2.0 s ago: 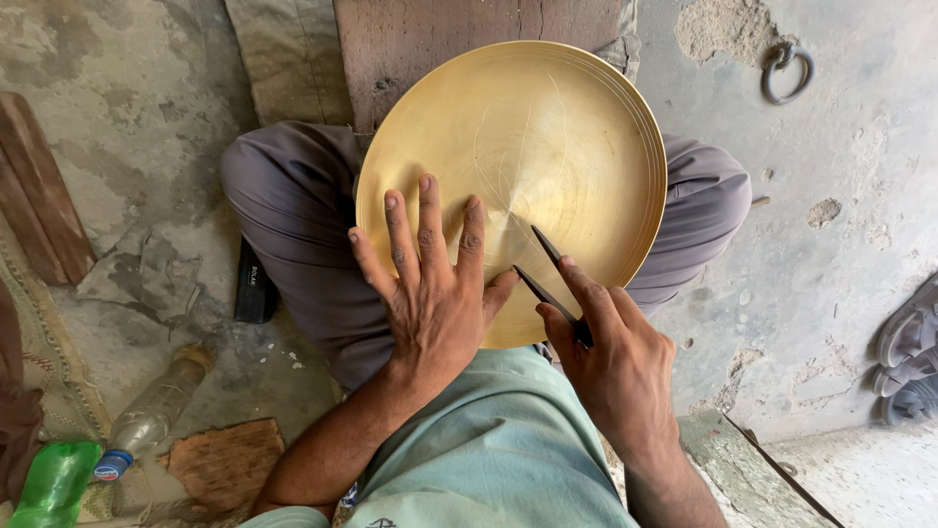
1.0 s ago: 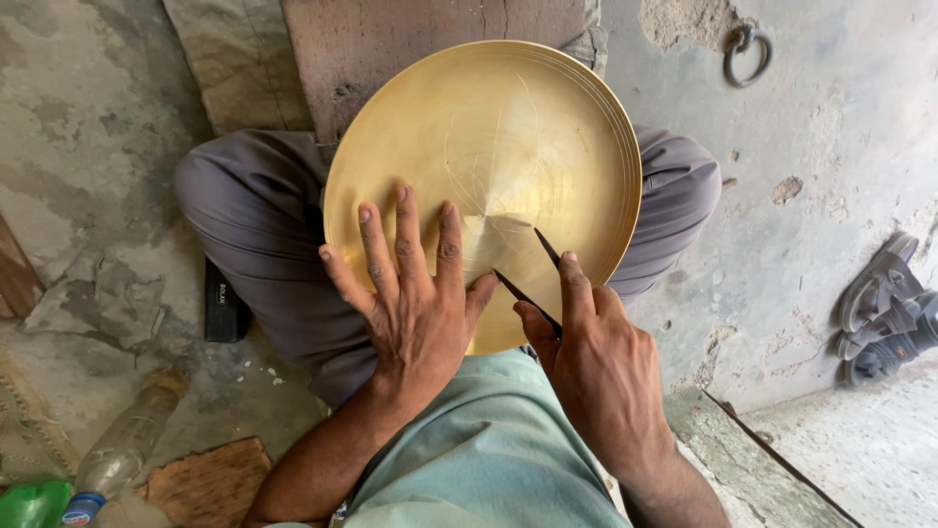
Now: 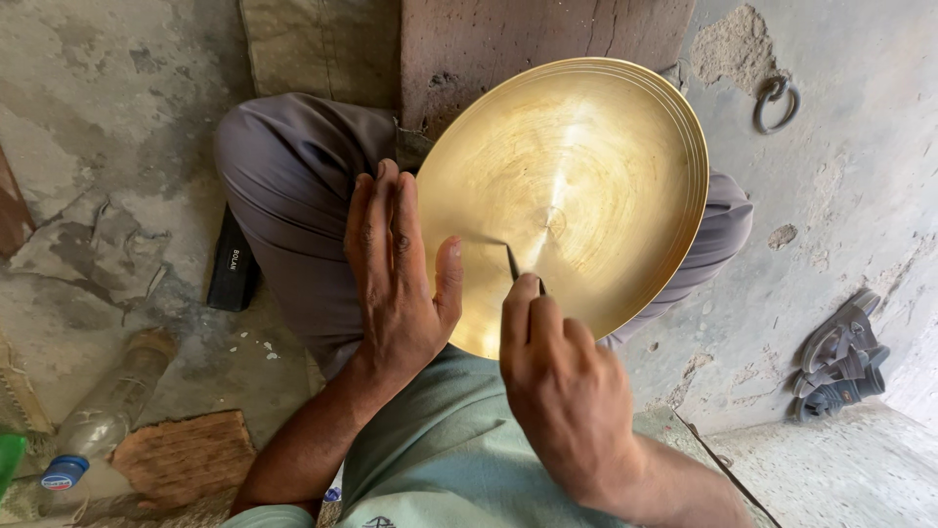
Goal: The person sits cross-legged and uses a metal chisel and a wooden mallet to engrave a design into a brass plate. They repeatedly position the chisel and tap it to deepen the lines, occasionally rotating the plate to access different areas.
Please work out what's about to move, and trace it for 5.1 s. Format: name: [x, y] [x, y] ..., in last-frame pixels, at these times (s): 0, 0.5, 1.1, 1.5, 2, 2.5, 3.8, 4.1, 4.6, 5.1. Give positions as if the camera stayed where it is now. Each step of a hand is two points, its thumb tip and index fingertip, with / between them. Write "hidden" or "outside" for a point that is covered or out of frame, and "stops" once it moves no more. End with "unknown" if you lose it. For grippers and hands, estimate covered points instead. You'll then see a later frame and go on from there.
round brass plate: [557, 208] [558, 210] [564, 221] [592, 223] [597, 221] [583, 220] [553, 216] stops
slim dark metal divider: [525, 283] [528, 292] [770, 345] [714, 323] [641, 337] hidden hidden hidden hidden hidden
sturdy dark metal divider: hidden hidden hidden hidden hidden hidden [645, 382] [550, 399] [533, 245] [548, 299]
wooden stick mallet: [573, 353] [573, 353] [573, 353] [573, 353] [573, 353] [573, 353] [573, 353] [573, 353] [646, 340] [727, 325]
left hand: [454, 242]/[401, 182] [452, 241]/[398, 181] [432, 237]/[410, 204] [478, 153]/[469, 124] [421, 170]/[405, 155] [445, 260]/[427, 242] [613, 398]/[637, 383] [535, 360]/[552, 347] [566, 288]/[547, 271] [544, 290]/[581, 281]
right hand: [537, 333]/[535, 279] [553, 339]/[540, 283] [761, 341]/[798, 334] [731, 321]/[725, 319] [639, 319]/[647, 315] [635, 311]/[641, 309] [667, 416]/[686, 392] [782, 379]/[792, 342] [588, 314]/[604, 295] [681, 342]/[707, 328]

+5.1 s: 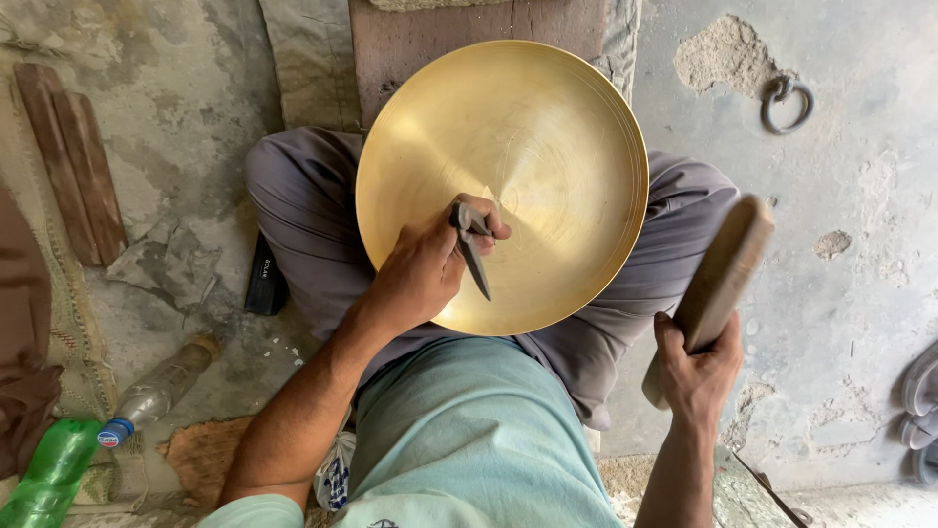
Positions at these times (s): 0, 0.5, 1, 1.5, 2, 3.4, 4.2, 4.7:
sturdy dark metal divider: [467, 242] [491, 247] [494, 247] [497, 251] [506, 281] [488, 261] [475, 252] [483, 257]
wooden stick mallet: [709, 298] [650, 282] [648, 280] [647, 279] [683, 325] [547, 356] stops
left hand: [469, 238]/[492, 219] [487, 243]/[501, 228] [487, 242]/[501, 228] [496, 247]/[506, 231] [494, 262]/[518, 248] [457, 269]/[435, 185] [466, 262]/[460, 205] [467, 265]/[461, 204]
right hand: [662, 320]/[696, 308] [620, 304]/[647, 291] [620, 301]/[646, 290] [620, 300]/[646, 291] [653, 325]/[716, 311] [501, 283]/[497, 234] [486, 308]/[470, 235] [499, 307]/[477, 241]

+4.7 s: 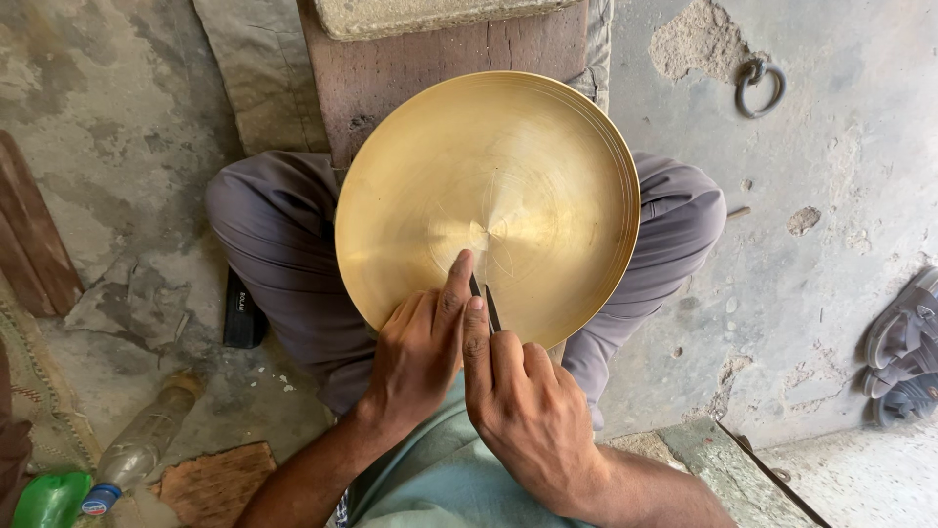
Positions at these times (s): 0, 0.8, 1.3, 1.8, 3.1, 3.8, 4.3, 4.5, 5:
round brass plate: [488, 214] [493, 222] [488, 239] [502, 221] [499, 218] [496, 210] stops
sturdy dark metal divider: [485, 308] [507, 298] [585, 292] [604, 262] [568, 280] [493, 294] [499, 287] [496, 287] [481, 370]
left hand: [466, 311]/[458, 255] [340, 226]/[326, 178] [385, 350]/[364, 306] [435, 364]/[420, 333] [362, 187]/[347, 142] [447, 280]/[402, 213] [446, 279]/[399, 216] [443, 277]/[396, 215] [466, 355]/[472, 323]
right hand: [507, 360]/[480, 298] [536, 357]/[514, 296] [572, 318]/[589, 260] [585, 283]/[611, 226] [545, 296]/[586, 246] [480, 317]/[500, 259] [476, 311]/[503, 250] [474, 313]/[498, 250] [485, 386]/[495, 360]

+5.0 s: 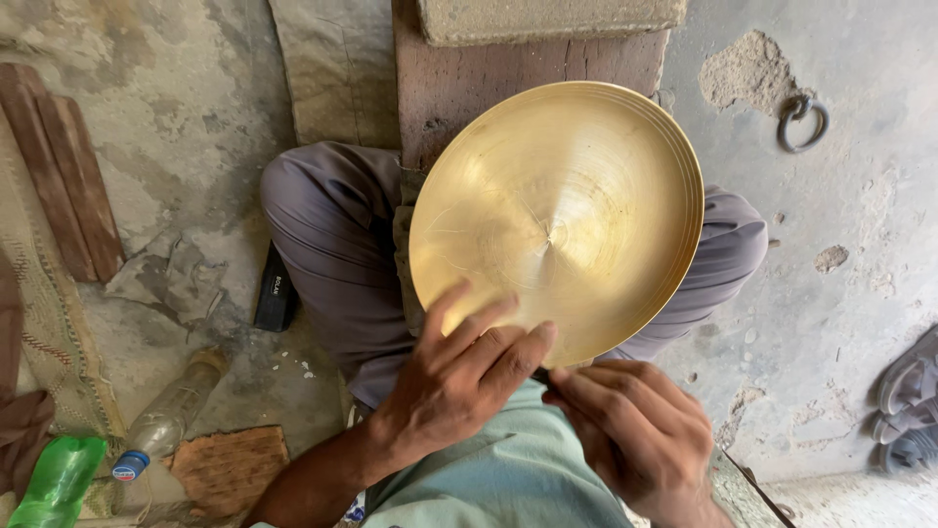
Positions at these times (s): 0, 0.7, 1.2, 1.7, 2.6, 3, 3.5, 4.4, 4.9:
sturdy dark metal divider: [548, 377] [581, 363] [588, 299] [582, 303] [577, 307] [577, 309] [813, 343] [811, 378] [634, 400]
left hand: [526, 362]/[539, 331] [538, 362]/[524, 302] [532, 297]/[547, 222] [537, 311]/[569, 244] [530, 300]/[567, 252] [534, 302]/[565, 256] outside [662, 472]/[685, 447] [620, 397]/[635, 354]
right hand: [557, 393]/[571, 369] [596, 377]/[597, 335] [575, 335]/[614, 283] [590, 348]/[610, 299] [587, 351]/[602, 300] [585, 353]/[601, 302] [772, 360]/[813, 347] [780, 390]/[859, 369] [638, 435]/[653, 388]

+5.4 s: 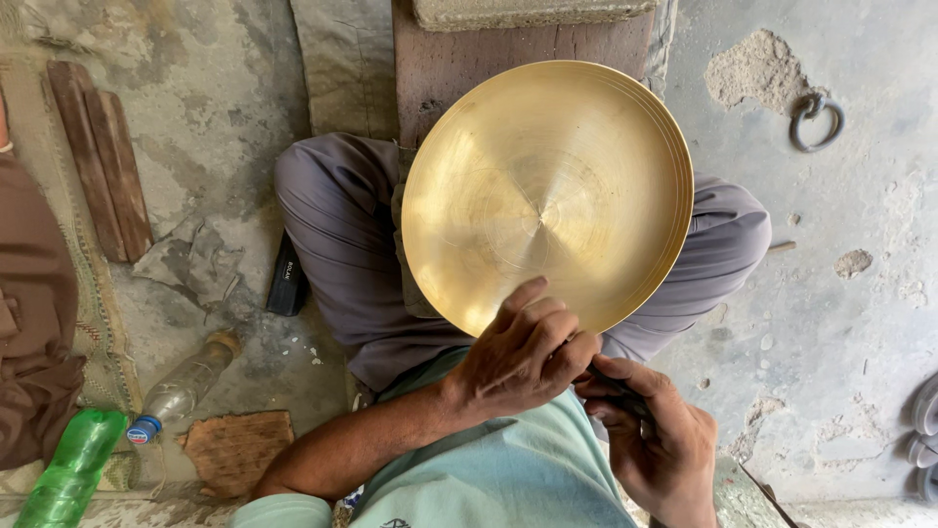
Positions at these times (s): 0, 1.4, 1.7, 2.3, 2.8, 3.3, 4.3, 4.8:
round brass plate: [547, 205] [552, 196] [551, 194] [535, 192] [535, 192] [535, 192] [527, 199] [526, 201]
sturdy dark metal divider: [613, 384] [522, 255] [523, 252] [504, 240] [479, 233] [513, 238] [524, 232] [528, 233]
left hand: [588, 354]/[602, 327] [487, 255]/[447, 174] [487, 253]/[448, 173] [492, 174]/[467, 117] [353, 216]/[335, 182] [473, 280]/[466, 243] [477, 259]/[484, 234] [478, 258]/[484, 237]
right hand: [605, 394]/[608, 360] [534, 289]/[547, 270] [529, 282]/[546, 259] [517, 268]/[521, 246] [496, 260]/[501, 239] [527, 245]/[526, 230] [538, 223]/[539, 212] [544, 224]/[541, 213]

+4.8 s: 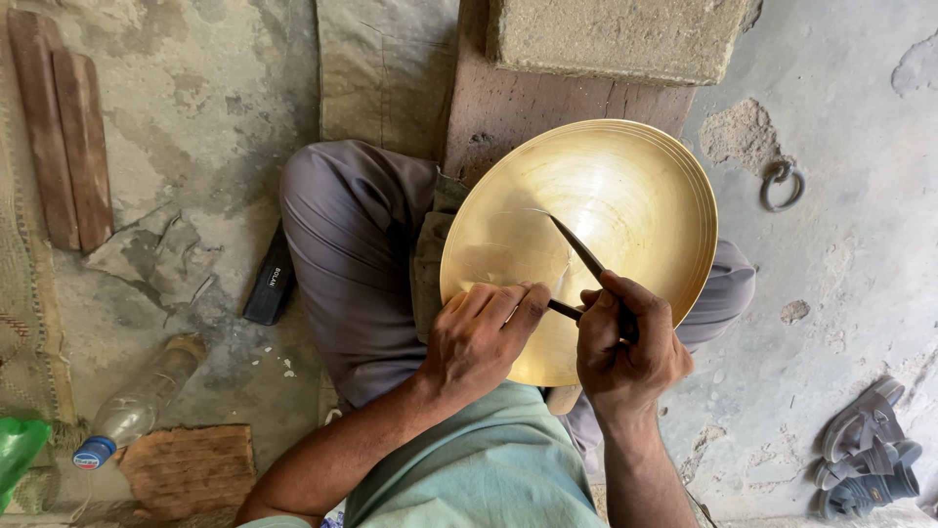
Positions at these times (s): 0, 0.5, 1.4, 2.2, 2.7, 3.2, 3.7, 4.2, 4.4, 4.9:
round brass plate: [579, 252] [577, 254] [584, 252] [591, 256] stops
sturdy dark metal divider: [592, 290] [597, 304] [572, 323] [552, 322] [554, 324] [557, 325] [584, 320] [594, 314] stops
left hand: [528, 304]/[540, 286] [537, 307]/[539, 290] [512, 306]/[502, 242] [528, 310]/[512, 242] [533, 309]/[515, 243] [535, 311]/[504, 241] stops
right hand: [615, 286]/[614, 276] [623, 309]/[627, 300] [583, 342]/[602, 335] [549, 366]/[559, 358] [551, 365]/[560, 356] [558, 365]/[565, 358] [595, 344]/[609, 340] [610, 326]/[623, 317] [613, 322]/[626, 313] [601, 305]/[613, 296]

